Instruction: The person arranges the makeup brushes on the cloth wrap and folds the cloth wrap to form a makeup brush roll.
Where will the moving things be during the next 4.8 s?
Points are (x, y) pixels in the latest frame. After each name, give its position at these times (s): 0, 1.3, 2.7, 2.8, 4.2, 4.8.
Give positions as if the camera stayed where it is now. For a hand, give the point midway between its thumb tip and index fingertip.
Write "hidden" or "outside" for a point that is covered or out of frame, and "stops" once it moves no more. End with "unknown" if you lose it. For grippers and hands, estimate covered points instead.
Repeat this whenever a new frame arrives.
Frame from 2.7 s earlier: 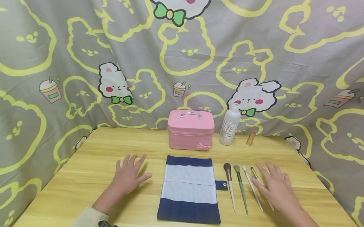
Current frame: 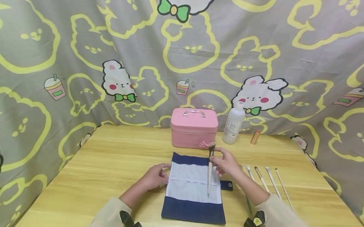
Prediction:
large brown-bristled makeup brush with cream handle: (210, 170) (185, 161) (176, 180) stops
right hand: (212, 155) (188, 155) (178, 167) (178, 167) (179, 168) (221, 167)

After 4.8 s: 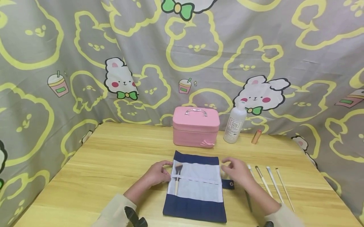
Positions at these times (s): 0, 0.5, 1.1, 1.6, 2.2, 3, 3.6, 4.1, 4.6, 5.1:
green makeup brush: (247, 192) (246, 187) (240, 182) (221, 168) (199, 156) (193, 161) (188, 175) (188, 177) stops
right hand: (222, 166) (244, 176) (238, 170) (223, 156) (202, 146) (194, 153) (189, 162) (189, 164) (189, 161) (188, 166)

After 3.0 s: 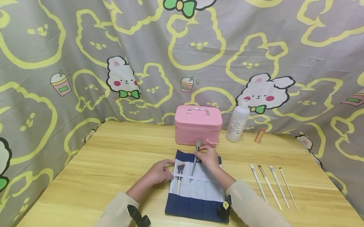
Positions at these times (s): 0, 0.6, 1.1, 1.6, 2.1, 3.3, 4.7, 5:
green makeup brush: (195, 161) (191, 175) (190, 176) (191, 177) (191, 178) (191, 179) stops
right hand: (196, 152) (191, 161) (191, 163) (191, 160) (190, 165) (190, 168) (257, 175) (254, 173)

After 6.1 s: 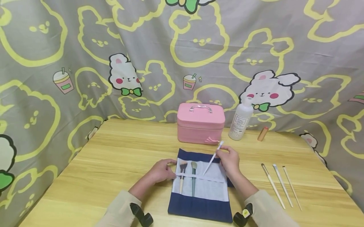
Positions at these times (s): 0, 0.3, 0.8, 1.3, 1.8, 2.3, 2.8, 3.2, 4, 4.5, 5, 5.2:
white makeup brush with white bristles: (213, 158) (210, 161) (205, 170) (204, 176) (203, 178) (203, 178) (203, 181) stops
right hand: (218, 150) (214, 154) (208, 158) (205, 162) (202, 164) (203, 167) (204, 173) (204, 174) (217, 167) (264, 168) (270, 176) (269, 178)

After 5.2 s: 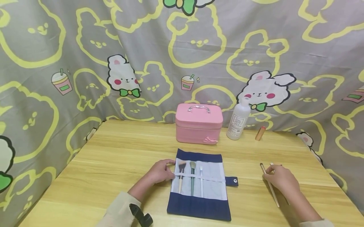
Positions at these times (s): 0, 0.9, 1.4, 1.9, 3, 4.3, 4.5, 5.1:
cream makeup brush with bronze ferrule: (270, 185) (229, 157) (215, 158) (211, 163) (208, 178) (208, 181) stops
right hand: (267, 176) (232, 149) (218, 150) (213, 155) (207, 160) (207, 170) (207, 171) (205, 168)

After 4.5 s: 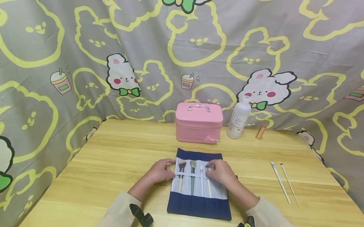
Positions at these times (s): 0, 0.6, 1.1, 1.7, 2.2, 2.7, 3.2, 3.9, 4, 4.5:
white makeup brush with gray angled tip: (281, 183) (281, 183) (281, 183) (281, 183) (281, 183) (278, 183) (251, 172) (220, 158) (220, 157) (217, 164)
right hand: (207, 171) (205, 167) (205, 166) (209, 163) (262, 161) (277, 170) (254, 158) (227, 146) (225, 147) (218, 154)

